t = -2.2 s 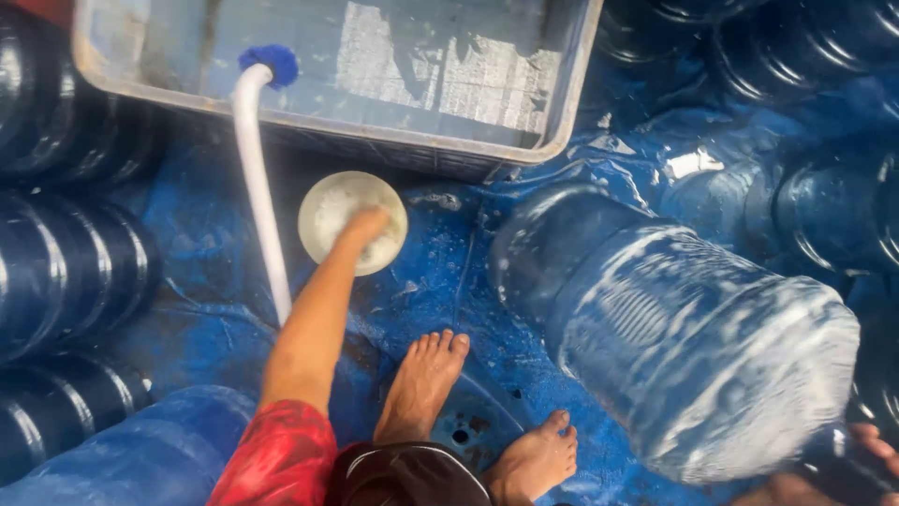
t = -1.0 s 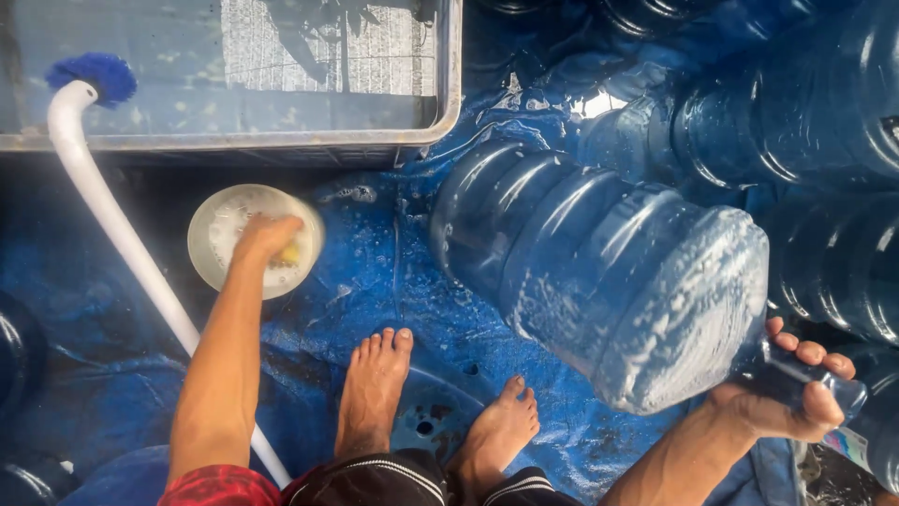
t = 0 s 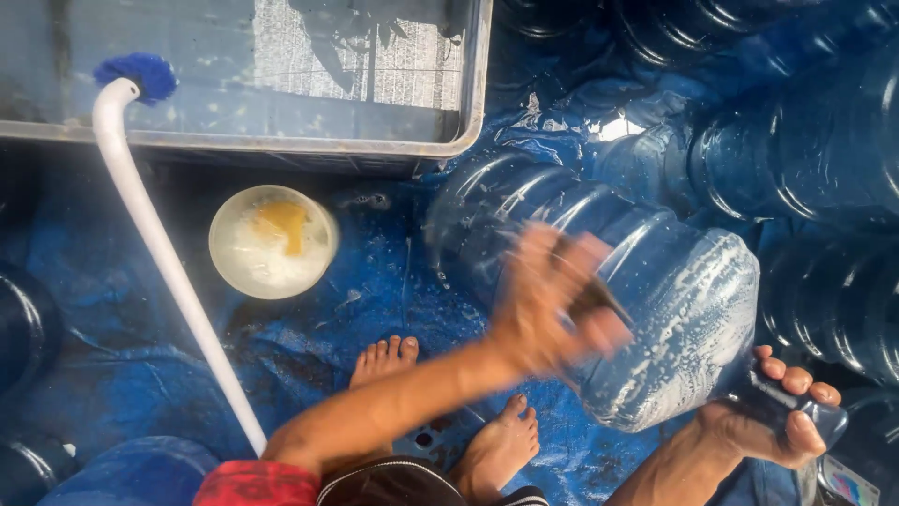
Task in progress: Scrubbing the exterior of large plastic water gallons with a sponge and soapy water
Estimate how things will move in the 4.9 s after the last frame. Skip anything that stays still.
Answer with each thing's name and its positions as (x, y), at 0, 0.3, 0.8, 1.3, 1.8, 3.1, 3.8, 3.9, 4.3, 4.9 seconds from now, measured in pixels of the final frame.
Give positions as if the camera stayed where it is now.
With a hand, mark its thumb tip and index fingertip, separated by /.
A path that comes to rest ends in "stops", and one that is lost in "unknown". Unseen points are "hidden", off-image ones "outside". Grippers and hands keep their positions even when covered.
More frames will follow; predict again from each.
large blue plastic water gallon: (618, 281) (610, 301) (606, 302) (607, 281) (619, 281) (590, 310) (597, 321) (602, 322) (606, 310) (613, 304)
dark scouring sponge: (593, 292) (516, 209) (637, 301) (462, 208) (605, 325) (474, 180) (514, 223) (593, 290) (605, 310) (530, 257)
left hand: (601, 314)/(593, 241) (552, 205)/(527, 197) (648, 322)/(644, 249) (512, 229)/(482, 191) (610, 337)/(608, 256) (532, 196)/(503, 183) (554, 218)/(528, 205) (608, 309)/(594, 261) (640, 344)/(628, 274) (564, 263)/(540, 220)
right hand: (803, 415)/(819, 394) (804, 426)/(813, 400) (814, 416)/(808, 412) (811, 415)/(794, 408) (819, 401)/(807, 401) (787, 445)/(809, 420) (801, 432)/(813, 415) (809, 430)/(819, 417) (812, 419)/(815, 411) (817, 420)/(820, 409)

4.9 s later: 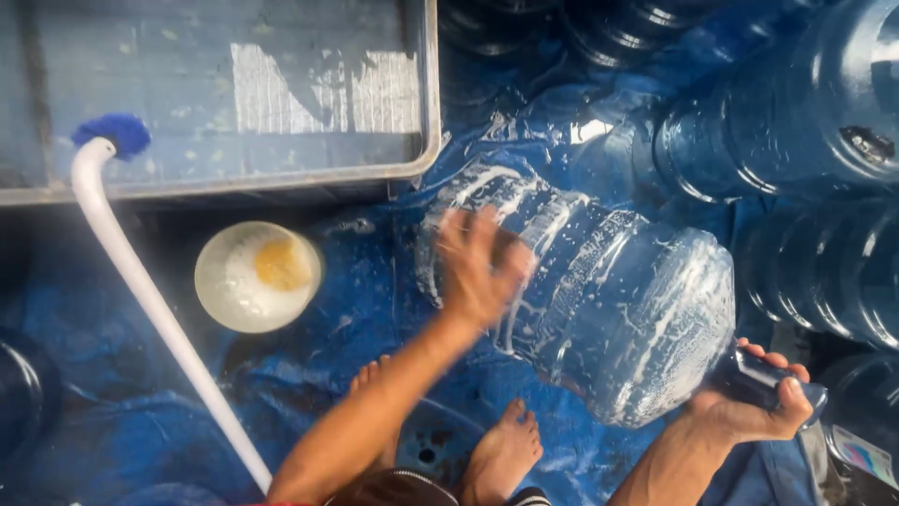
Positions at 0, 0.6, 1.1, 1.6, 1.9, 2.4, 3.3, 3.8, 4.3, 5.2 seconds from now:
large blue plastic water gallon: (590, 292) (609, 289) (591, 300) (591, 299) (589, 317) (586, 309) (587, 307) (604, 286) (618, 268) (589, 297)
dark scouring sponge: (496, 253) (390, 251) (317, 249) (513, 250) (536, 255) (509, 207) (555, 269) (527, 257) (527, 292) (530, 276)
left hand: (525, 254)/(502, 217) (275, 237)/(259, 249) (347, 258)/(327, 230) (539, 262)/(515, 210) (549, 243)/(528, 219) (563, 221)/(542, 196) (553, 289)/(576, 226) (528, 283)/(533, 218) (540, 292)/(539, 243) (546, 266)/(544, 201)
right hand: (790, 380)/(793, 369) (768, 392)/(764, 370) (796, 401)/(802, 395) (788, 409)/(792, 397) (785, 398)/(795, 384) (782, 407)/(794, 388) (796, 379)/(803, 365) (822, 377)/(830, 356) (829, 353)/(824, 347) (798, 367)/(814, 349)

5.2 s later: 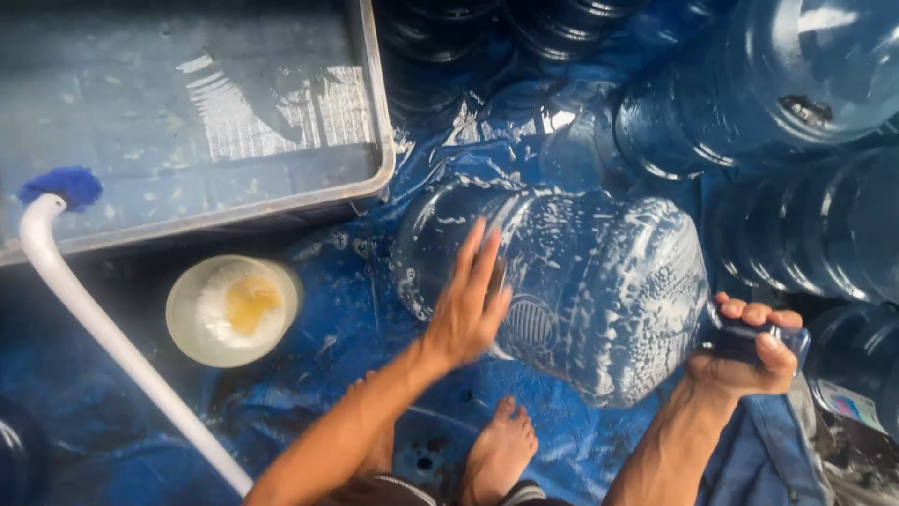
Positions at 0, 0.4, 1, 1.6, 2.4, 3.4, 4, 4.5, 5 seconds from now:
large blue plastic water gallon: (562, 288) (557, 269) (541, 298) (568, 291) (567, 293) (573, 280) (583, 264) (578, 262) (566, 282)
dark scouring sponge: (494, 278) (507, 303) (569, 185) (475, 224) (475, 248) (432, 211) (422, 290) (427, 230) (431, 204)
left hand: (510, 267)/(499, 203) (521, 302)/(520, 249) (576, 209)/(582, 156) (485, 210)/(479, 176) (473, 263)/(478, 215) (439, 222)/(429, 174) (432, 293)/(424, 255) (442, 236)/(431, 193) (443, 219)/(433, 169)
right hand: (765, 334)/(778, 314) (760, 315)/(768, 301) (744, 329)/(756, 304) (772, 339)/(777, 324) (763, 341)/(760, 335) (756, 319)/(754, 312) (764, 309)/(755, 309) (764, 323)/(762, 315) (763, 320)/(762, 306)

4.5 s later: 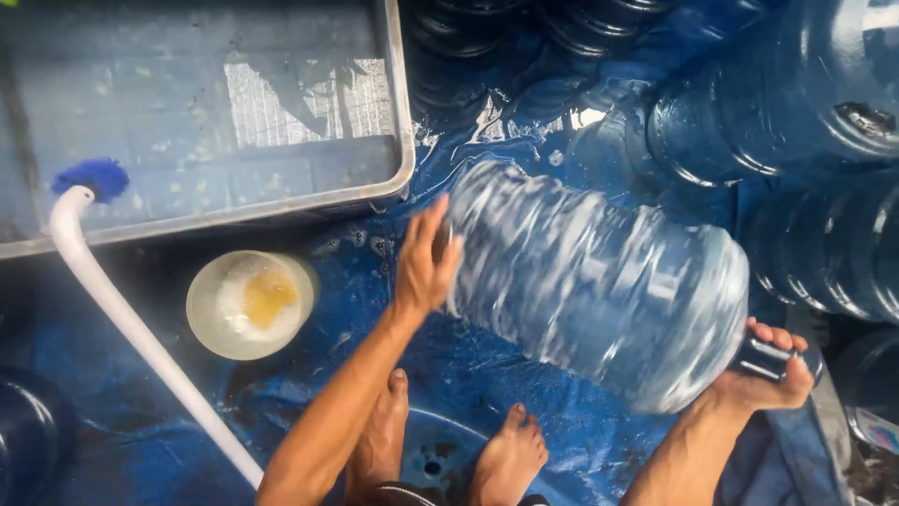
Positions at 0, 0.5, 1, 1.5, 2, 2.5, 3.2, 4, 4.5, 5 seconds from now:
large blue plastic water gallon: (597, 281) (583, 301) (588, 315) (590, 310) (584, 290) (586, 286) (581, 312) (599, 316) (604, 325) (605, 304)
dark scouring sponge: (441, 243) (446, 217) (472, 243) (506, 222) (524, 217) (502, 276) (450, 209) (459, 224) (495, 234) (524, 275)
left hand: (455, 251)/(446, 206) (457, 233)/(450, 182) (486, 234)/(489, 205) (514, 249)/(517, 199) (533, 233)/(532, 185) (517, 282)/(512, 232) (478, 221)/(471, 184) (484, 232)/(478, 193) (515, 236)/(512, 196) (543, 286)/(536, 225)
right hand: (798, 358)/(796, 349) (798, 355)/(797, 339) (800, 338)/(791, 343) (797, 364)/(786, 367) (797, 350)/(783, 351) (815, 371)/(800, 367) (790, 387)/(802, 376) (806, 429)/(832, 409) (835, 395)/(845, 376) (838, 351)/(848, 339)

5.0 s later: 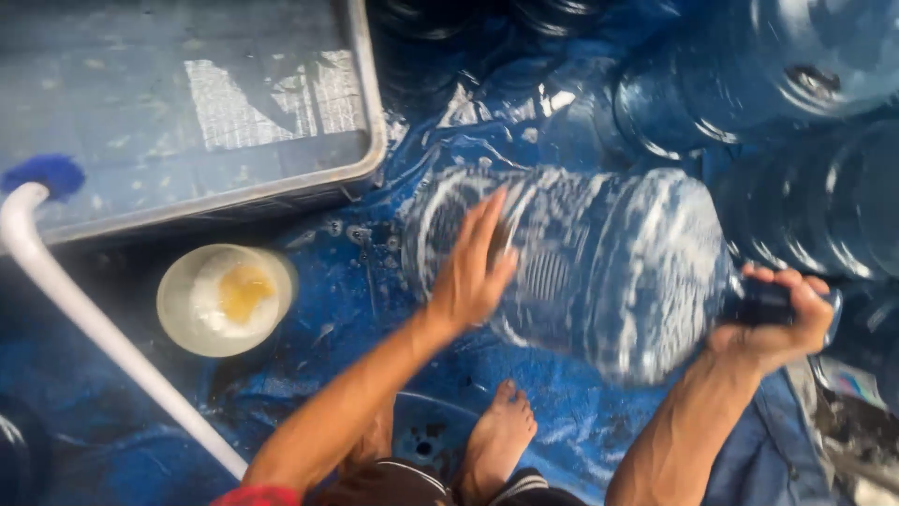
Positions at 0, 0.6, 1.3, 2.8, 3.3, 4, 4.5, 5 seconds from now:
large blue plastic water gallon: (579, 267) (578, 250) (565, 237) (564, 242) (562, 235) (532, 295) (546, 293) (546, 300)
dark scouring sponge: (497, 242) (508, 249) (552, 289) (511, 197) (529, 265) (526, 172) (506, 178) (475, 196)
left hand: (517, 251)/(506, 191) (520, 237)/(503, 187) (557, 295)/(551, 233) (527, 208)/(510, 148) (536, 261)/(526, 198) (535, 158)/(543, 136) (514, 186)/(515, 149) (486, 180)/(496, 165)
right hand: (795, 289)/(803, 277) (791, 271)/(802, 254) (781, 262)/(793, 248) (770, 269)/(789, 246) (761, 281)/(780, 258) (722, 333)/(739, 294) (758, 323)/(772, 288) (751, 327)/(763, 290)

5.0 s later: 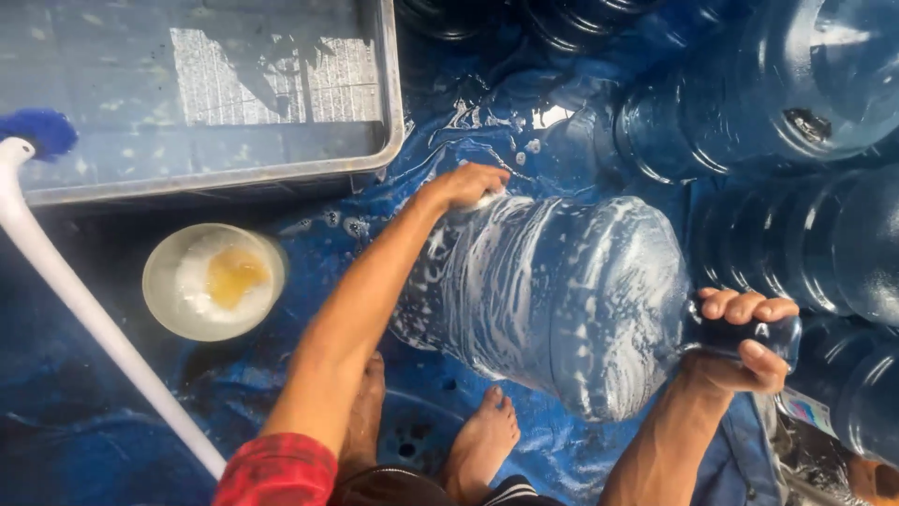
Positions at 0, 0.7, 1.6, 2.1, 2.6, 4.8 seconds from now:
large blue plastic water gallon: (551, 302) (561, 271) (556, 281) (535, 296) (542, 308) (546, 175)
dark scouring sponge: (486, 194) (463, 230) (417, 213) (514, 239) (474, 199) (248, 269)
left hand: (500, 179)/(510, 166) (477, 244)/(481, 193) (438, 211)/(427, 190) (526, 233)/(509, 195) (492, 206)/(477, 185) outside
right hand: (748, 344)/(763, 309) (773, 304)/(778, 283) (748, 356)/(765, 329) (721, 358)/(738, 327) (744, 343)/(752, 321) (669, 103)/(664, 93)

